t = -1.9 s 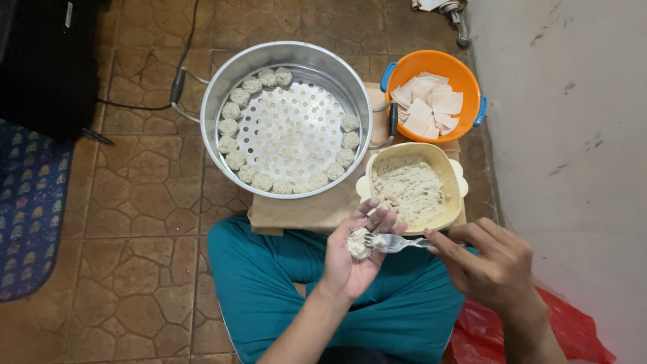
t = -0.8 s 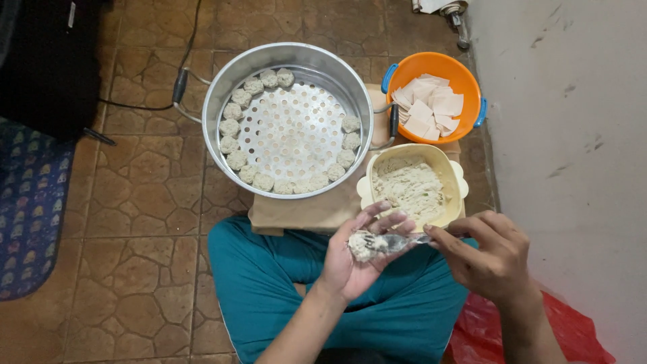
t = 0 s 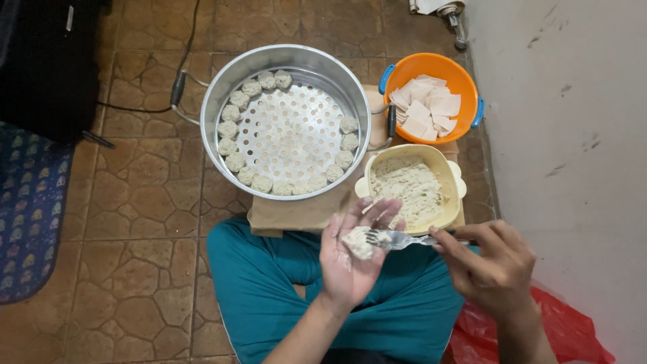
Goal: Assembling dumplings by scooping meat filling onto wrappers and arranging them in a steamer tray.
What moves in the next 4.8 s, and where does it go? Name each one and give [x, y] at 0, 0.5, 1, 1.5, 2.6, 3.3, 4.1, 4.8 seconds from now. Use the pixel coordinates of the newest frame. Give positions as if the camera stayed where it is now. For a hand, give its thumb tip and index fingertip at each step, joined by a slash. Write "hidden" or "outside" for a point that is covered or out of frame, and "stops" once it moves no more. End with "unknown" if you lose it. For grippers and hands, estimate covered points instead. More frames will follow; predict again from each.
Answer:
metal fork: [417, 240] [424, 237] [418, 240] [420, 232] [403, 245] [420, 237] stops
left hand: [337, 214]/[368, 198] [354, 213]/[359, 194] [329, 211]/[369, 195] [348, 207]/[351, 189] [353, 213]/[356, 194] [354, 211]/[359, 191] [348, 202]/[384, 196] [349, 209]/[366, 195]

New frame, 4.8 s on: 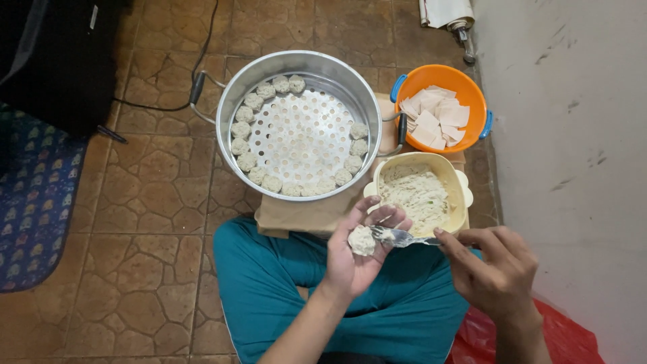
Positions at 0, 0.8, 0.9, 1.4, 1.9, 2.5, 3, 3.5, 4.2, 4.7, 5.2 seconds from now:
left hand: [356, 210]/[373, 197] [353, 209]/[386, 202] [366, 213]/[383, 196] [341, 209]/[371, 192] [361, 214]/[364, 194] [353, 210]/[375, 192] [362, 219]/[363, 194] [352, 205]/[360, 191] [360, 214]/[362, 190] [362, 208]/[370, 193] [338, 204]/[377, 195]
right hand: [452, 240]/[440, 231] [455, 241]/[444, 230] [454, 243]/[438, 231] [444, 248]/[434, 235] [449, 251]/[439, 238] [456, 248]/[445, 237] [451, 251]/[439, 238] [457, 252]/[446, 239] [456, 249]/[448, 237] [449, 244]/[440, 235] [454, 249]/[445, 237]

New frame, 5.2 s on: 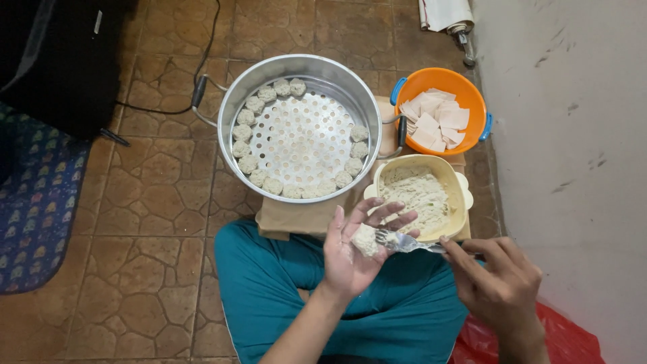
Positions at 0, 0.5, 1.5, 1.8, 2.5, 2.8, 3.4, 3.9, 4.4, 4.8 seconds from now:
metal fork: [424, 246] [405, 252] [419, 248] [419, 244] [415, 245] [423, 243] [428, 244] [420, 244] [422, 244] [413, 250]
left hand: [339, 206]/[378, 198] [364, 219]/[367, 196] [342, 204]/[372, 195] [365, 218]/[371, 196] [361, 207]/[373, 197] [355, 207]/[360, 189] [360, 213]/[362, 189] [356, 205]/[370, 192] [342, 202]/[373, 192] [359, 216]/[359, 192]
right hand: [455, 252]/[445, 240] [434, 259]/[425, 245] [449, 257]/[439, 242] [450, 248]/[440, 239] [440, 251]/[434, 238] [450, 253]/[442, 238] [456, 251]/[451, 237] [451, 249]/[441, 238] [454, 246]/[443, 235] [440, 258]/[430, 244]

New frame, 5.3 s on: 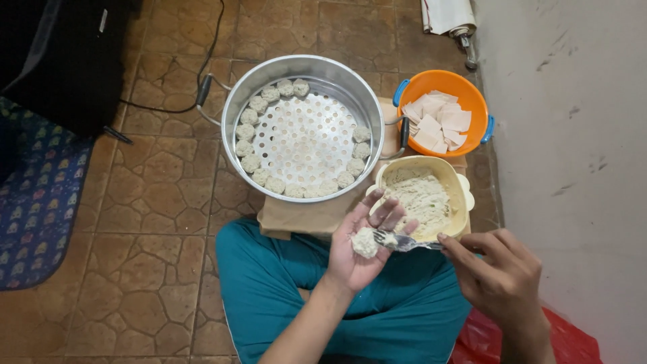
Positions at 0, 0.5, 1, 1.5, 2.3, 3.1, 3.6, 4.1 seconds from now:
metal fork: [422, 245] [421, 245] [427, 248] [421, 246] [421, 245] [448, 240] [437, 220] [416, 210]
ball of pale meat filling: [365, 242] [363, 237] [361, 241] [362, 240] [363, 246] [358, 239] [353, 233] [362, 242]
left hand: [361, 206]/[379, 189] [364, 212]/[367, 187] [363, 220]/[364, 193] [359, 208]/[372, 193] [348, 205]/[368, 193] [364, 221]/[369, 190] [327, 194]/[364, 180] [337, 207]/[376, 191]
right hand: [455, 249]/[443, 239] [450, 256]/[441, 241] [456, 257]/[450, 243] [455, 253]/[442, 240] [451, 249]/[445, 240] [474, 252]/[474, 236] [452, 229]/[452, 218] [363, 270]/[359, 229]

